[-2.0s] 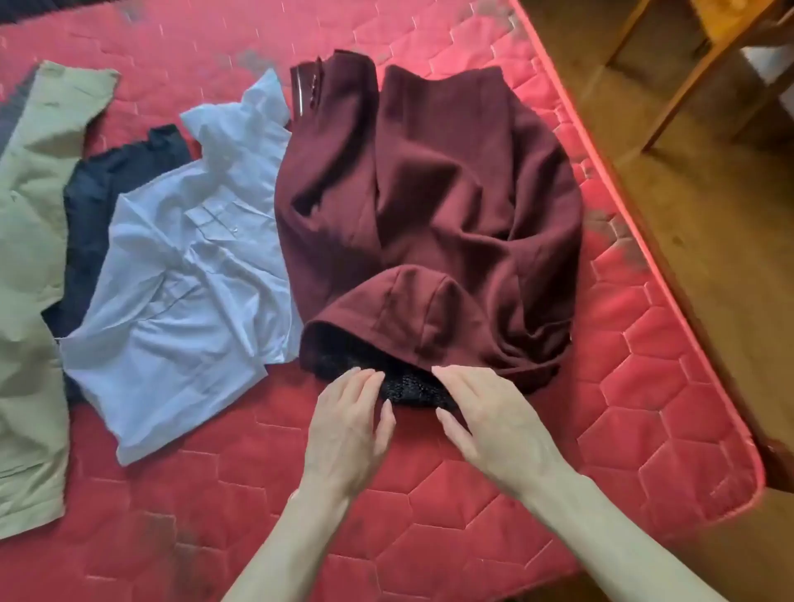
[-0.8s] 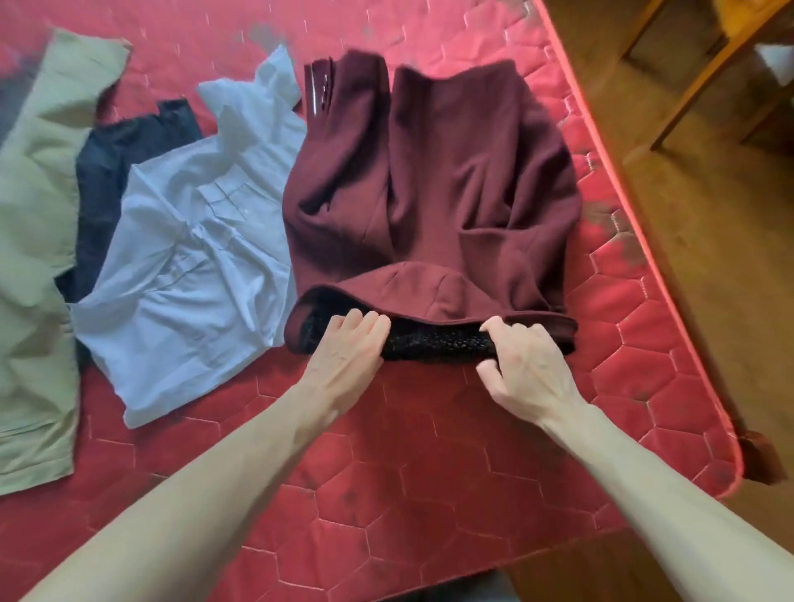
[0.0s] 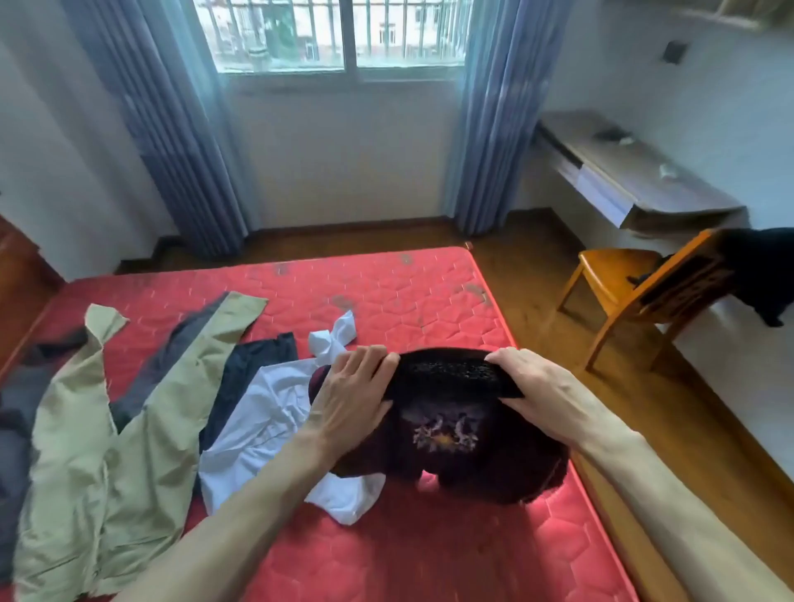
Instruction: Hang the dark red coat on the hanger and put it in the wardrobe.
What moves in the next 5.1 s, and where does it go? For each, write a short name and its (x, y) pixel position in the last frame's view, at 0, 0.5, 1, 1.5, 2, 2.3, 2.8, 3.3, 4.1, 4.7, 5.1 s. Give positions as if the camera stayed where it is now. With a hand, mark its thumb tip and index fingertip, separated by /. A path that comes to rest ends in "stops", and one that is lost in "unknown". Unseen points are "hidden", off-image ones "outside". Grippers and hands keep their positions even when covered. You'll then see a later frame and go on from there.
dark red coat: (440, 425) (439, 406) (428, 398) (446, 419) (465, 426) (476, 434) (480, 469) (533, 597) hidden hidden hidden
left hand: (384, 409)/(390, 360) (420, 302)/(421, 280) (362, 266)/(361, 247) (413, 293)/(418, 276) (419, 305)/(409, 287) (414, 301)/(419, 282) (430, 319)/(434, 301) (596, 485)/(588, 472) unknown
right hand: (501, 399)/(487, 363) (520, 372)/(533, 326) (543, 293)/(547, 282) (560, 345)/(558, 336) (585, 302)/(598, 284) (587, 361)/(572, 336) (660, 389)/(684, 356) outside unknown

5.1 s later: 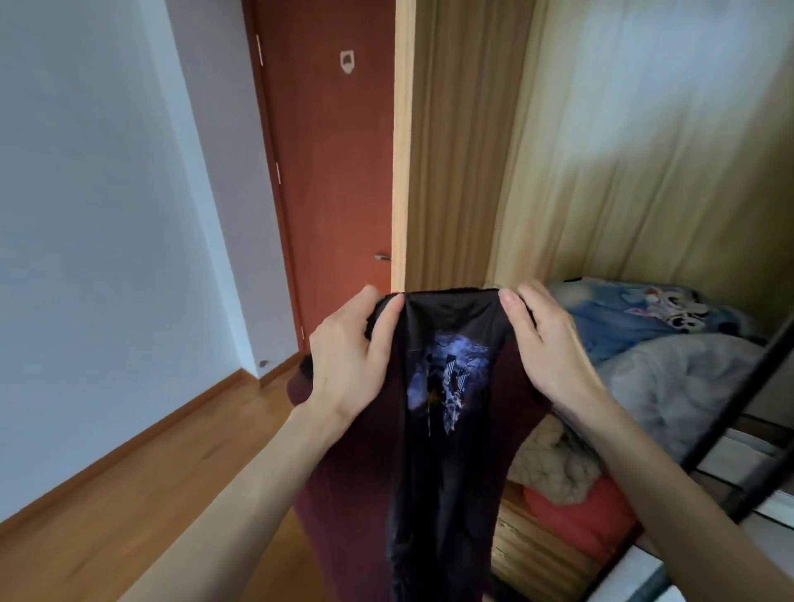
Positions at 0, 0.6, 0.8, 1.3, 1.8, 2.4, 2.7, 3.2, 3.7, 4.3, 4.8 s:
dark red coat: (416, 447) (462, 320) (482, 290) (536, 195) (538, 148) (505, 132) (507, 127) (508, 117) (487, 176) (483, 211) (492, 222)
blue wire hanger: hidden outside outside outside outside outside outside outside (592, 95) (635, 162) (595, 172)
left hand: (392, 296)/(370, 330) (434, 187)/(417, 217) (457, 166)/(446, 194) (516, 85)/(497, 124) (522, 46)/(506, 81) (517, 43)/(502, 72) (518, 46)/(502, 74) (515, 59)/(500, 83) (507, 73)/(492, 94) (498, 101)/(485, 123) (525, 116)/(510, 135)
right hand: (504, 292)/(518, 324) (536, 189)/(550, 229) (554, 167)/(579, 207) (604, 98)/(618, 136) (588, 66)/(589, 93) outside outside outside (588, 45)/(579, 55) (632, 129)/(625, 134) (573, 141)/(571, 145)

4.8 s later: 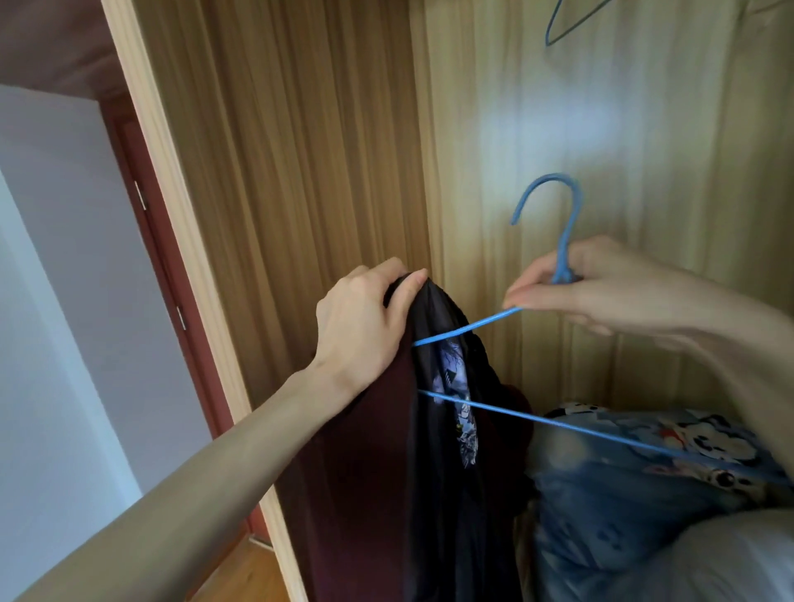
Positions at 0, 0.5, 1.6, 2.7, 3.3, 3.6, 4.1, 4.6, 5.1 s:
dark red coat: (403, 459) (442, 486) (434, 495) (540, 476) (514, 453) (497, 454) (505, 460) (521, 450) (533, 459)
blue wire hanger: (558, 341) (517, 367) (490, 343) (467, 337) (497, 291) (476, 291) (473, 331) (483, 341) (508, 308)
left hand: (418, 269)/(405, 296) (468, 309)/(445, 338) (456, 300)/(415, 336) (425, 311)/(398, 344) (480, 257)/(438, 292) (454, 261)/(417, 300) (468, 296)/(471, 332) (466, 318)/(441, 324) (497, 272)/(465, 290)
right hand: (506, 300)/(505, 310) (490, 311)/(503, 291) (468, 451)/(496, 428) (660, 292)/(621, 265) (634, 331)/(645, 323) (634, 272)/(621, 302) (606, 299)/(619, 315) (634, 246)/(655, 266) (561, 315)/(564, 308)

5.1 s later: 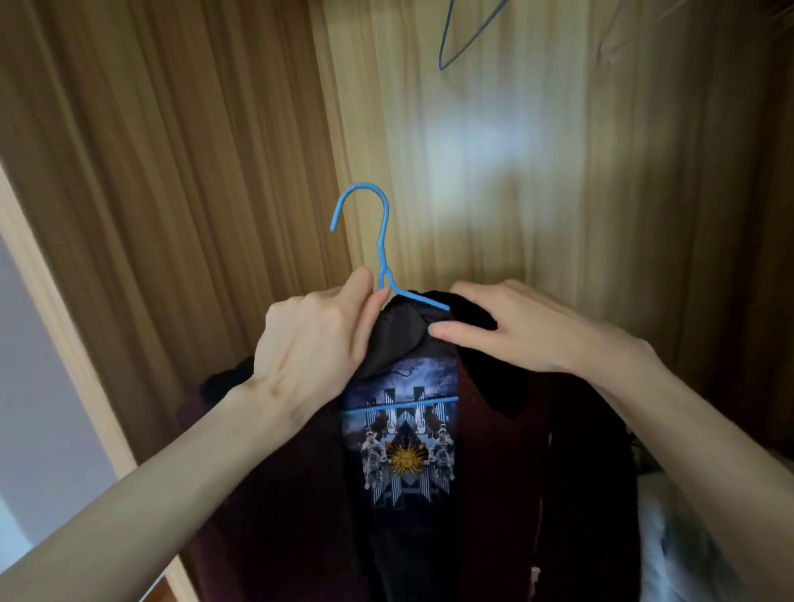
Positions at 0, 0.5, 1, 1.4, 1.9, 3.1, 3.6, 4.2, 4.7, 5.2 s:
dark red coat: (416, 465) (429, 459) (432, 425) (435, 431) (418, 418) (411, 175) (425, 97) (422, 108) (407, 138) (397, 183)
blue wire hanger: (391, 323) (417, 309) (429, 265) (416, 285) (383, 265) outside outside outside outside outside
left hand: (377, 290)/(350, 308) (369, 323)/(344, 348) (357, 254)/(335, 271) (391, 292)/(357, 302) (370, 258)/(351, 278) (331, 4)/outside outside outside (335, 8)/(328, 21) (305, 52)/(308, 42)
right hand: (435, 327)/(448, 318) (467, 305)/(476, 307) (483, 268)/(489, 265) (473, 276)/(476, 276) (486, 288)/(482, 269) outside outside outside outside (310, 10)/outside

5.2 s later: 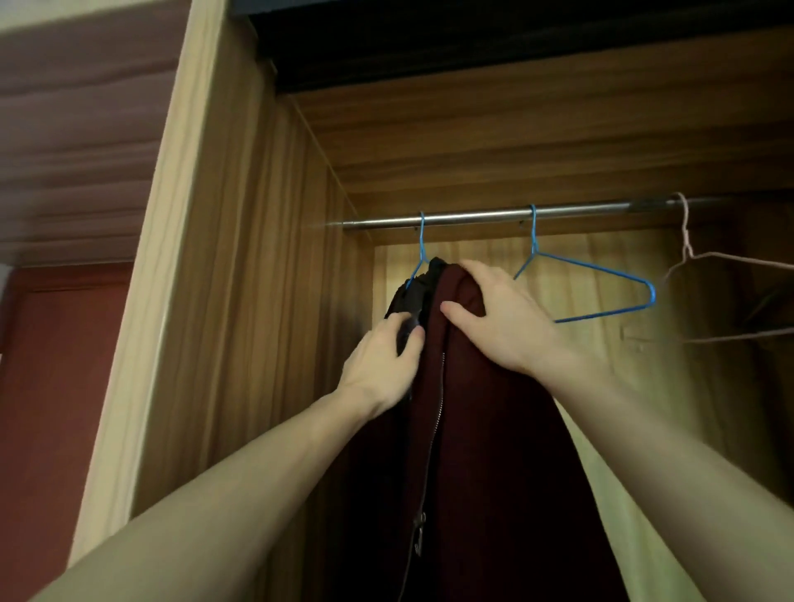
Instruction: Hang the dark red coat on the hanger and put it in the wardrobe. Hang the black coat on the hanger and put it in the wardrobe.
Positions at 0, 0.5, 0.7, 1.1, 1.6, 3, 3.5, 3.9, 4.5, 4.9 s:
dark red coat: (478, 441) (490, 546) (490, 546) (490, 546) hidden hidden hidden hidden hidden hidden
blue wire hanger: (421, 263) (478, 260) (478, 260) hidden hidden hidden hidden hidden hidden hidden
left hand: (419, 324)/(413, 311) (413, 558)/(394, 481) outside unknown
right hand: (443, 303)/(459, 261) (508, 561)/(526, 467) outside/(496, 596) unknown

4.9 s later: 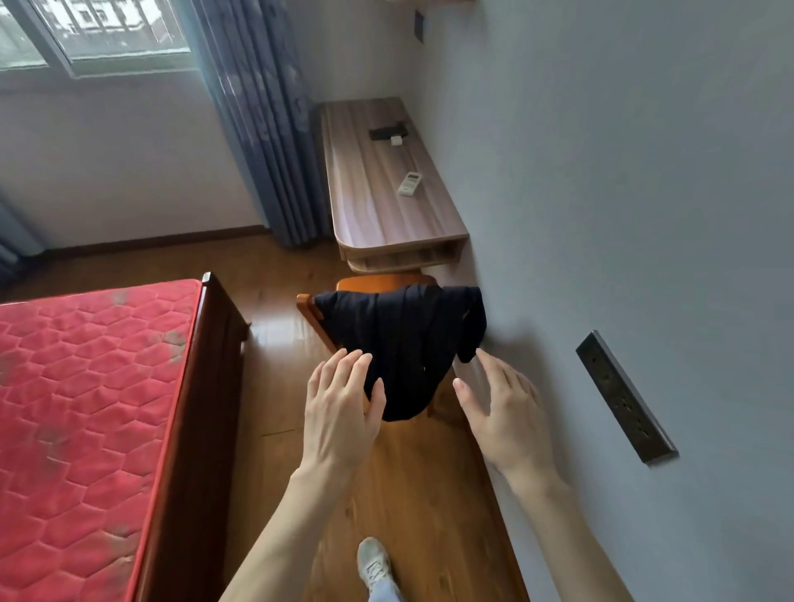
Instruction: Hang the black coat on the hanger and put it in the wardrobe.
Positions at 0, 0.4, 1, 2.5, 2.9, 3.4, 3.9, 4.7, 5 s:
black coat: (401, 341) (401, 341) (397, 337) (399, 244) (386, 253) (368, 240) (342, 166) outside outside
left hand: (375, 380)/(368, 358) (380, 373)/(375, 357) (365, 370)/(364, 368) (356, 205)/(365, 216) (355, 198)/(363, 205) (337, 161)/(353, 176) (246, 79)/(251, 92) outside unknown
right hand: (459, 382)/(476, 349) (456, 360)/(471, 353) (435, 351)/(430, 349) (447, 230)/(454, 223) (407, 239)/(418, 214) (395, 230)/(401, 217) (384, 31)/(384, 40) outside outside

